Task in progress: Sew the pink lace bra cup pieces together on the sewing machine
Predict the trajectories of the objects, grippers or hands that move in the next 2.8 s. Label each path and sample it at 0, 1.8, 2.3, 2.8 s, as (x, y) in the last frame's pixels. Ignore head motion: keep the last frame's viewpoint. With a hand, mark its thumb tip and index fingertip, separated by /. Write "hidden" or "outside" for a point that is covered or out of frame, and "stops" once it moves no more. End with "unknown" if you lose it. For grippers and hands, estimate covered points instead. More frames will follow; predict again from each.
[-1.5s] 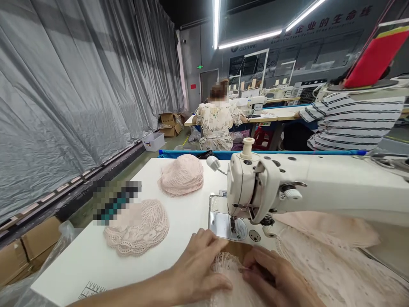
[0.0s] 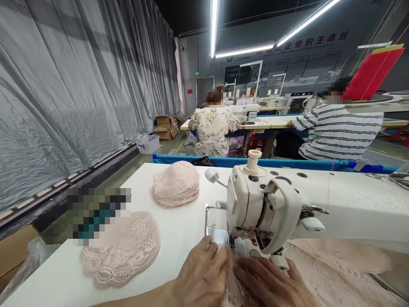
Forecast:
pink lace bra cup piece: (235, 280) (227, 258) (227, 259) (226, 247)
left hand: (231, 271)/(229, 267) (230, 277)/(225, 297) (232, 280)/(232, 292) (233, 269)/(234, 274)

